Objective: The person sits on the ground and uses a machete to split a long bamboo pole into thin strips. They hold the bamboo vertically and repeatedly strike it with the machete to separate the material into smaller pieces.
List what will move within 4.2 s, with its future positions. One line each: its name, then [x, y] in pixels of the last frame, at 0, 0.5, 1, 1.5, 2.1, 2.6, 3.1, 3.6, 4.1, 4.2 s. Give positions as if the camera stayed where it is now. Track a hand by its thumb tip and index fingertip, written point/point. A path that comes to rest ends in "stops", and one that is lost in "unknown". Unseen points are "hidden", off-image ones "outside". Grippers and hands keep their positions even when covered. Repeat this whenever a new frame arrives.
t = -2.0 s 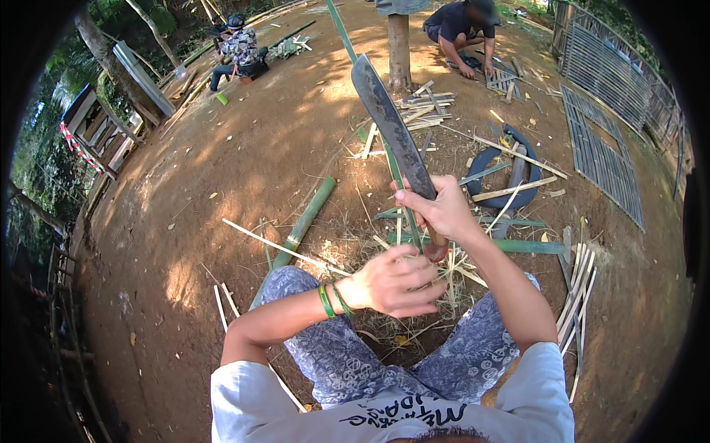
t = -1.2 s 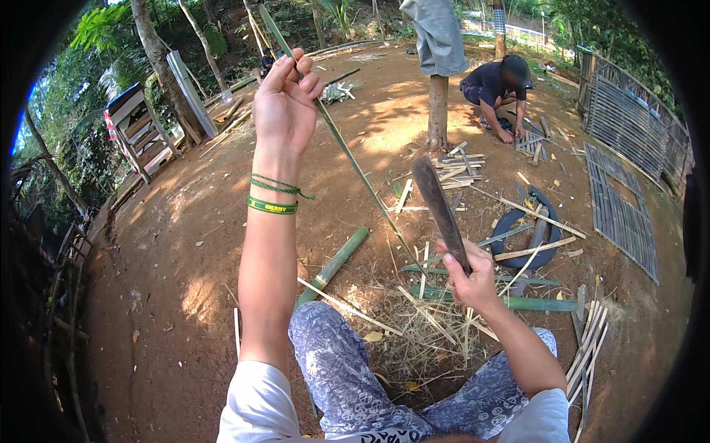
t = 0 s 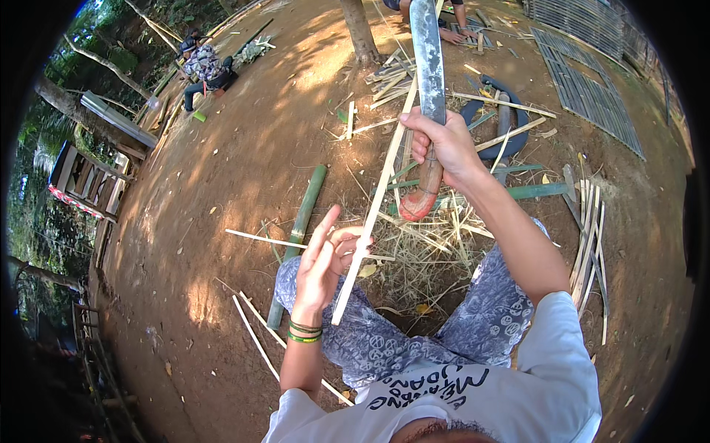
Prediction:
machete with wooden handle: [433, 94] [361, 196] [363, 244] [368, 253] [368, 225] [370, 223] [372, 227] [391, 146] [382, 173] [410, 90]
long thin bamboo strip with one green side: [389, 166] [372, 163] [373, 171] [373, 178] [370, 176] [370, 162] [376, 162] [404, 168] [390, 163] [411, 171]
left hand: [338, 244]/[343, 210] [345, 209]/[369, 182] [328, 226]/[367, 192] [343, 235]/[373, 203] [347, 254]/[384, 218] [354, 210]/[377, 186] [354, 218]/[381, 189] [405, 243]/[404, 211] [391, 272]/[391, 240] [393, 302]/[396, 271]
right hand: [404, 118]/[413, 124] [391, 200]/[398, 170] [390, 255]/[384, 194] [394, 258]/[387, 196] [397, 199]/[403, 155] [394, 229]/[399, 189] [395, 233]/[402, 187] [411, 164]/[423, 147] [405, 164]/[418, 142] [429, 110]/[444, 103]

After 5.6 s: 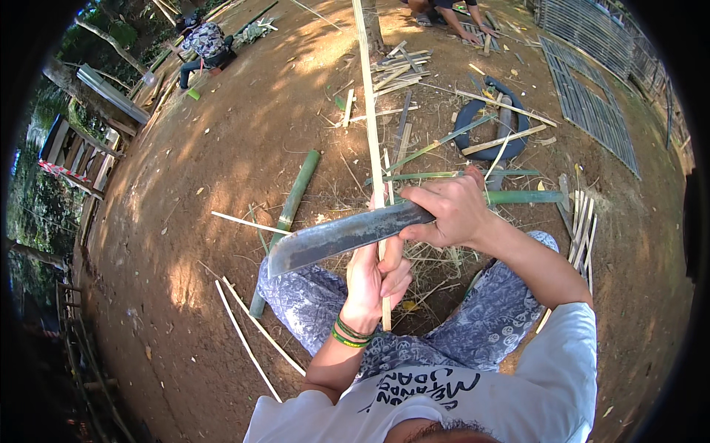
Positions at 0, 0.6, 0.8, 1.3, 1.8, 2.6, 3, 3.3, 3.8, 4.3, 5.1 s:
machete with wooden handle: [372, 226] [388, 179] [378, 236] [376, 224] [378, 220] [413, 135] [374, 229] [375, 228] [377, 224] [393, 171] [459, 266]
long thin bamboo strip with one green side: [376, 166] [386, 161] [382, 160] [372, 167] [384, 164] [408, 176] [395, 169] [390, 170] [392, 168] [407, 194] [470, 236]
left hand: [364, 225]/[391, 207] [377, 251]/[386, 217] [376, 246]/[383, 216] [368, 238]/[394, 231] [381, 226]/[380, 196] [391, 274]/[396, 240] [383, 220]/[383, 185] [383, 215]/[386, 181] [361, 216]/[387, 187] [411, 255]/[400, 214] [448, 273]/[459, 254]
right hand: [399, 235]/[415, 196] [410, 205]/[428, 172] [402, 234]/[416, 193] [400, 236]/[418, 192] [403, 231]/[418, 186] [439, 157]/[460, 146] [403, 238]/[423, 207] [405, 236]/[424, 206] [403, 236]/[430, 200] [420, 193]/[443, 166] [470, 282]/[494, 251]

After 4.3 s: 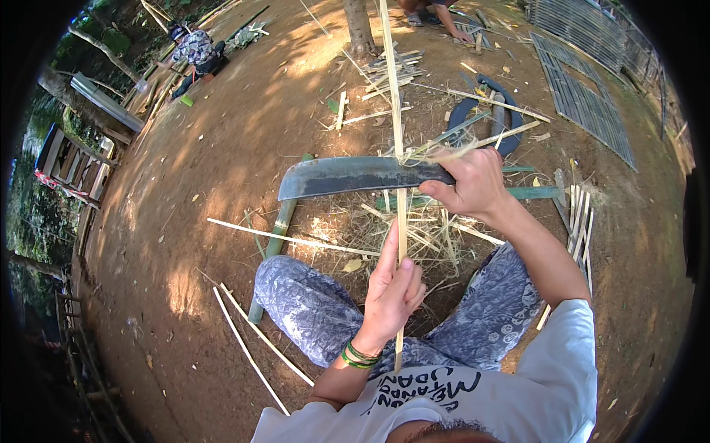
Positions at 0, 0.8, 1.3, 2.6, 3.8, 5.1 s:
machete with wooden handle: [386, 173] [457, 265] [431, 262] [436, 236] [358, 244] [386, 155]
long thin bamboo strip with one green side: [402, 195] [466, 235] [444, 239] [456, 223] [354, 194] [380, 202]
left hand: [408, 257]/[395, 216] [446, 274]/[456, 254] [436, 273]/[435, 296] [430, 291]/[440, 281] [342, 243]/[358, 217] [364, 291]/[372, 260]
right hand: [414, 194]/[437, 166] [468, 281]/[491, 249] [447, 277]/[467, 233] [454, 256]/[472, 209] [380, 257]/[418, 233] [415, 190]/[448, 179]

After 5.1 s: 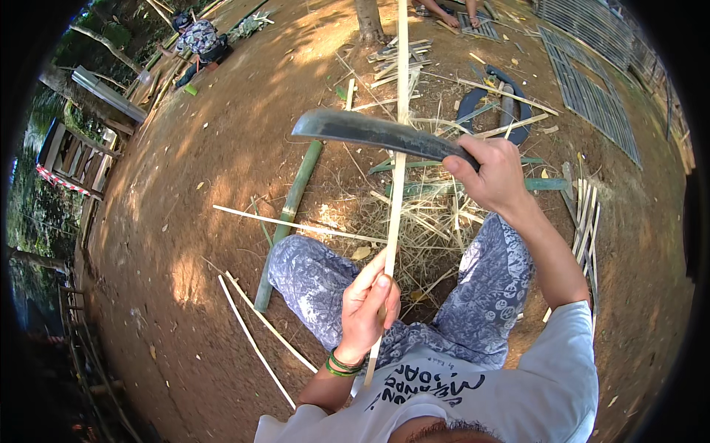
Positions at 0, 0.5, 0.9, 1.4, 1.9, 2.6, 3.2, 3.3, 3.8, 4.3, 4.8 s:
machete with wooden handle: [405, 138] [380, 218] [379, 235] [382, 235] [403, 163] [447, 78] [373, 207] [371, 213] [371, 228] [374, 220] [376, 224]
long thin bamboo strip with one green side: [398, 186] [388, 185] [389, 187] [388, 184] [390, 190] [404, 172] [383, 166] [383, 166] [386, 170] [391, 165] [392, 159]
left hand: [382, 276]/[388, 245] [380, 255]/[386, 227] [385, 264]/[390, 232] [379, 280]/[383, 246] [377, 298]/[382, 266] [401, 264]/[374, 221] [385, 210]/[373, 175] [386, 211]/[373, 174] [389, 223]/[375, 181] [393, 237]/[383, 194] [396, 237]/[389, 195]
right hand: [434, 174]/[466, 164] [404, 243]/[440, 213] [404, 237]/[440, 206] [411, 229]/[447, 198] [434, 176]/[463, 157] [415, 132]/[417, 146] [400, 227]/[416, 189] [399, 234]/[414, 194] [398, 244]/[417, 189] [407, 227]/[419, 171] [407, 225]/[418, 172]

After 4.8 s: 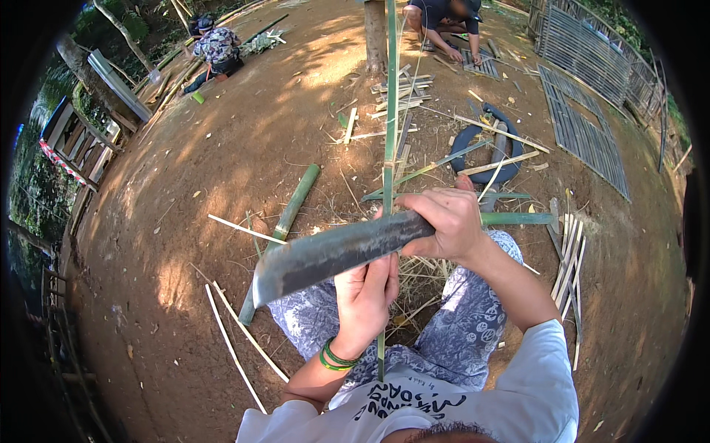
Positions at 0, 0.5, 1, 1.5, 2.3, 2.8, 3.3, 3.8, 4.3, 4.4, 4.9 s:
machete with wooden handle: [368, 240] [401, 140] [387, 182] [363, 221] [367, 207] [369, 213] [364, 209] [366, 218] [370, 189] [380, 141] [408, 65]
long thin bamboo strip with one green side: [387, 183] [381, 186] [375, 193] [384, 191] [389, 184] [389, 183] [387, 180] [376, 178] [384, 172] [398, 185] [402, 185]
left hand: [385, 253]/[382, 215] [377, 240]/[371, 201] [367, 218]/[369, 186] [368, 214]/[379, 187] [380, 225]/[384, 193] [379, 220]/[398, 217] [377, 219]/[390, 195] [376, 217]/[378, 188] [381, 231]/[383, 200] [387, 238]/[388, 206] [387, 261]/[392, 226]
right hand: [396, 242]/[409, 196] [452, 173]/[420, 170] [414, 211]/[406, 209] [388, 236]/[400, 197] [395, 222]/[411, 186] [395, 223]/[413, 182] [391, 219]/[409, 176] [389, 219]/[409, 178] [400, 185]/[416, 152] [408, 165]/[422, 136] [434, 76]/[444, 73]

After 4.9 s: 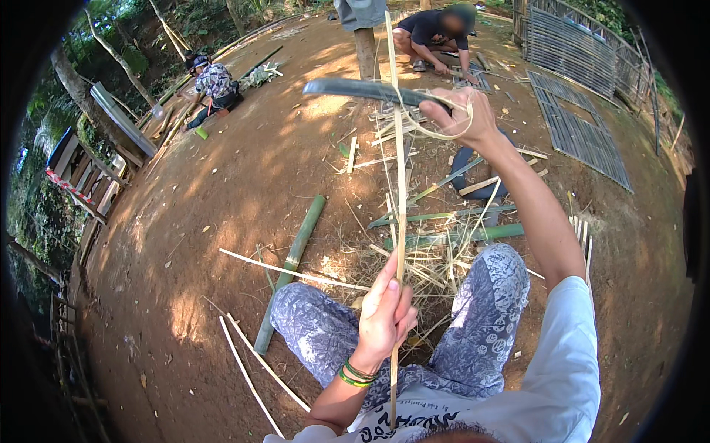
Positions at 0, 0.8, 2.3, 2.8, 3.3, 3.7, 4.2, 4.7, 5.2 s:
machete with wooden handle: [397, 95] [472, 91] [452, 125] [365, 195] [367, 211] [370, 216] [375, 182] [394, 117] [429, 47]
long thin bamboo strip with one green side: [402, 210] [344, 204] [318, 189] [366, 175] [371, 184] [375, 186] [378, 204] [400, 202] [402, 219]
left hand: [393, 282]/[396, 250] [347, 235]/[346, 208] [321, 200]/[320, 189] [360, 203]/[359, 171] [372, 215]/[367, 180] [377, 222]/[370, 191] [380, 240]/[376, 205] [390, 254]/[390, 220] [383, 288]/[389, 256]
right hand: [423, 103]/[432, 98] [469, 101]/[493, 118] [459, 140]/[466, 166] [393, 217]/[403, 171] [390, 221]/[399, 169] [393, 232]/[400, 179] [399, 192]/[411, 155] [414, 147]/[437, 137] [452, 59]/[465, 59]

